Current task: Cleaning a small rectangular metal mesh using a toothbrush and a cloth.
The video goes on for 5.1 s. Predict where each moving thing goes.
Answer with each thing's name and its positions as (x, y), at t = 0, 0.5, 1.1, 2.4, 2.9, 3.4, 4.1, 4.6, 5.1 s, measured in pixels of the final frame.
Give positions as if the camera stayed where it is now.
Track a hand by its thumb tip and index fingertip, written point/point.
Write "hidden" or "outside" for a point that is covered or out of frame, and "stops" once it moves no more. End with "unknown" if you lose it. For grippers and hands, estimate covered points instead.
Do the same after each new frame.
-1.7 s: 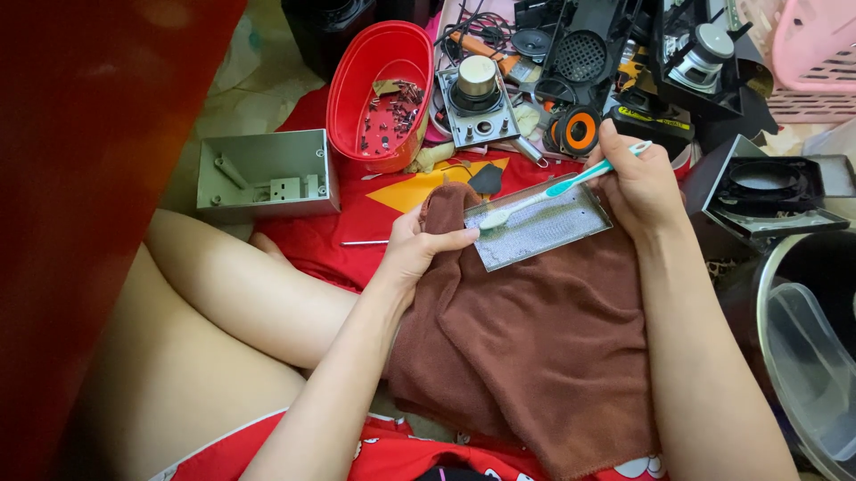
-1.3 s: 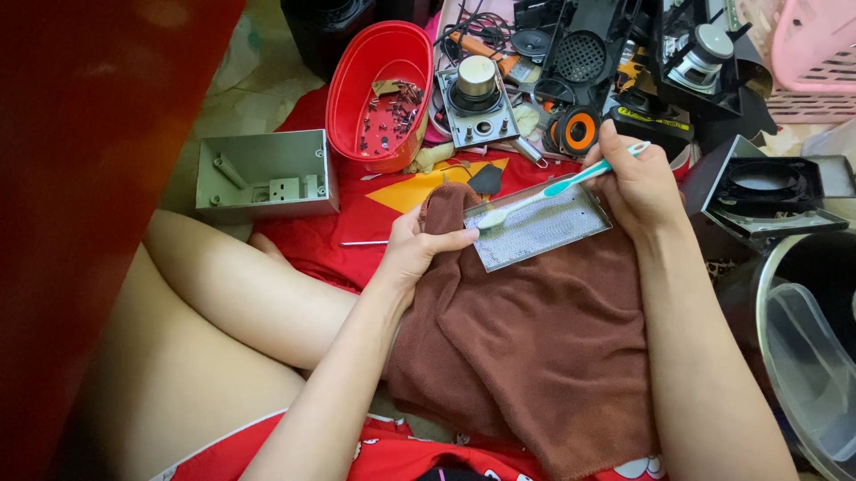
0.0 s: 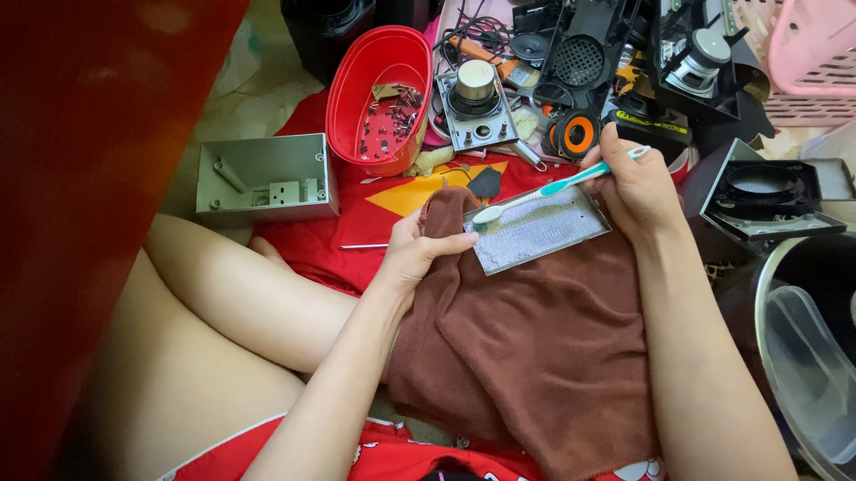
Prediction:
white and teal toothbrush: (560, 184) (573, 195) (579, 180) (590, 194) (574, 182) (552, 190) (559, 197) (566, 212) (563, 206)
right hand: (613, 126)/(587, 161) (617, 122)/(595, 169) (635, 114)/(608, 158) (635, 116)/(617, 168) (626, 119)/(603, 157) (585, 134)/(574, 166) (575, 151)/(577, 165) (579, 173)/(575, 178) (574, 160)/(567, 164)

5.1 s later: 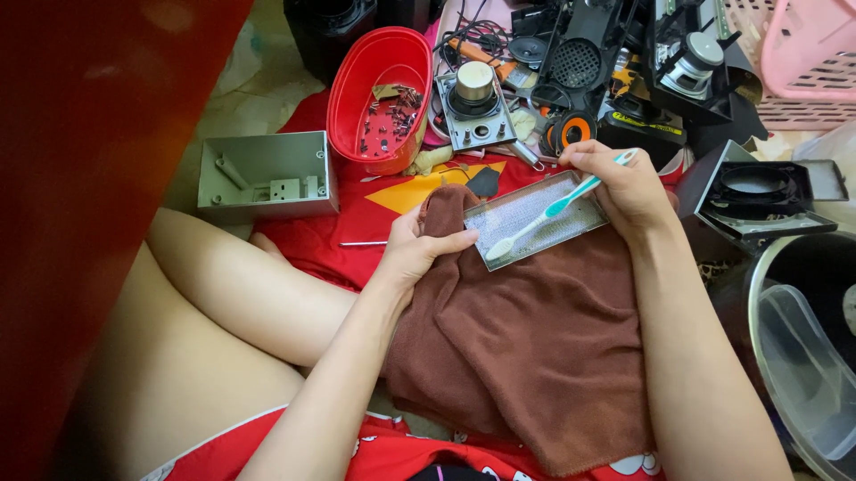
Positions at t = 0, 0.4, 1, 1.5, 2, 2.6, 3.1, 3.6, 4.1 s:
rectangular metal mesh: (538, 220) (537, 220) (540, 219) (536, 215) (535, 217) (539, 235) stops
brown cloth: (526, 337) (526, 337) (527, 337) (527, 337) (543, 332) (535, 342) (533, 341) (529, 344) (530, 337)
left hand: (477, 234)/(457, 203) (478, 235)/(460, 205) (481, 238)/(464, 208) (480, 236)/(460, 204) (472, 239)/(465, 200) (479, 250)/(473, 211) (491, 248)/(473, 209) (504, 255)/(487, 212) (501, 253)/(485, 210)
right hand: (570, 159)/(563, 163) (570, 156)/(561, 163) (570, 153)/(566, 171) (576, 149)/(580, 182) (597, 215)/(599, 192) (587, 212)/(599, 209) (593, 217)/(602, 221) (601, 212)/(605, 214) (595, 216)/(599, 213)

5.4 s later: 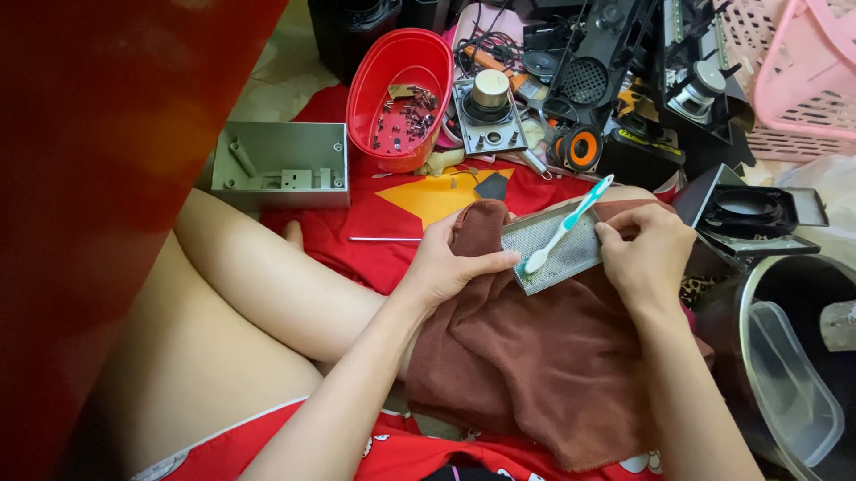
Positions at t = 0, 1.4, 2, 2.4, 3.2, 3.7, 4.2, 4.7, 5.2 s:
white and teal toothbrush: (568, 224) (568, 224) (568, 224) (568, 224) (633, 215) (606, 232) (614, 236) (672, 200) (673, 206)
rectangular metal mesh: (556, 244) (559, 243) (555, 245) (555, 247) (576, 252) (570, 249) (574, 252) (598, 253) (561, 273)
brown cloth: (548, 342) (556, 341) (550, 346) (547, 350) (553, 345) (566, 350) stops
left hand: (526, 261)/(508, 216) (529, 263)/(512, 215) (528, 264)/(509, 218) (527, 267)/(510, 218) (512, 263)/(507, 228) (535, 307)/(511, 202) (558, 304)/(526, 215) (578, 274)/(531, 291) (540, 264)/(479, 284)
right hand: (604, 233)/(606, 230) (612, 221)/(611, 224) (600, 225)/(601, 224) (596, 227)/(601, 226) (710, 173)/(701, 191) (677, 191)/(665, 206) (685, 194)/(677, 207) (749, 205)/(712, 224) (750, 209)/(713, 227)

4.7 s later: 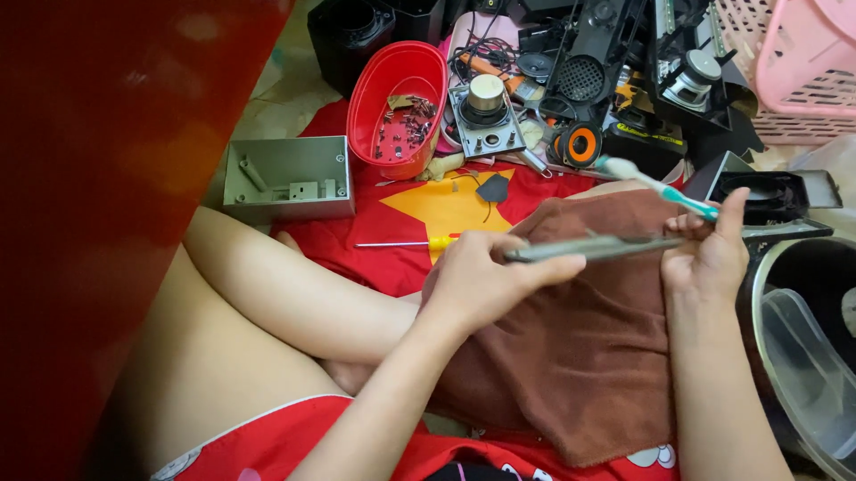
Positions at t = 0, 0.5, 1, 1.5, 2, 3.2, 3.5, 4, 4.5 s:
white and teal toothbrush: (669, 194) (668, 200) (602, 208) (572, 219) (582, 228) (579, 221) (578, 229) (573, 230) (568, 225)
rectangular metal mesh: (591, 249) (560, 271) (570, 270) (564, 273) stops
left hand: (573, 270)/(531, 290) (538, 263)/(483, 286) (519, 313)/(499, 239) (505, 315)/(504, 252) stops
right hand: (750, 195)/(714, 216) (751, 199)/(715, 218) (662, 149)/(652, 168) (629, 155)/(617, 179) (630, 156)/(621, 180) (630, 157)/(623, 180) (623, 160)/(616, 182) stops

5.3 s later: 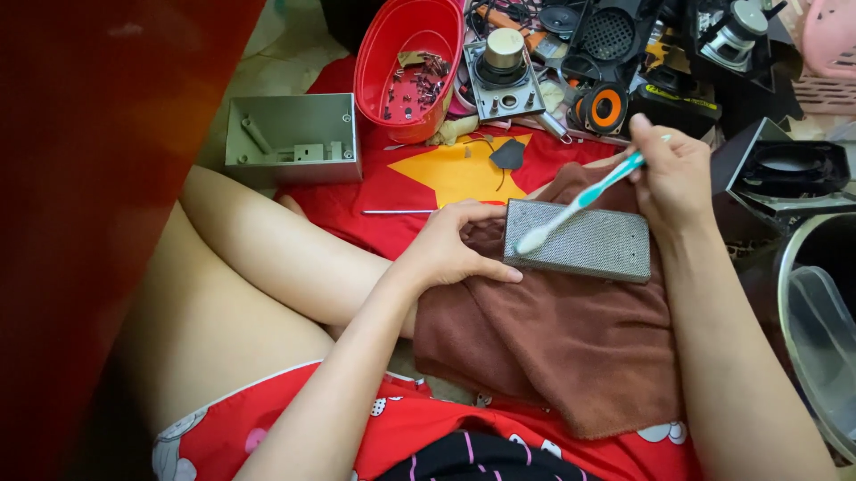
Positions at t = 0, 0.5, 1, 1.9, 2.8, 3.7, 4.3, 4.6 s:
white and teal toothbrush: (590, 195) (603, 187) (624, 187) (619, 190) (640, 196) (632, 201) stops
right hand: (644, 122)/(635, 147) (672, 111)/(663, 143) (697, 111)/(693, 138) (681, 120)/(667, 144) (691, 118)/(671, 137) (663, 128)/(664, 122) (652, 133)/(652, 130) (651, 134)/(647, 134)

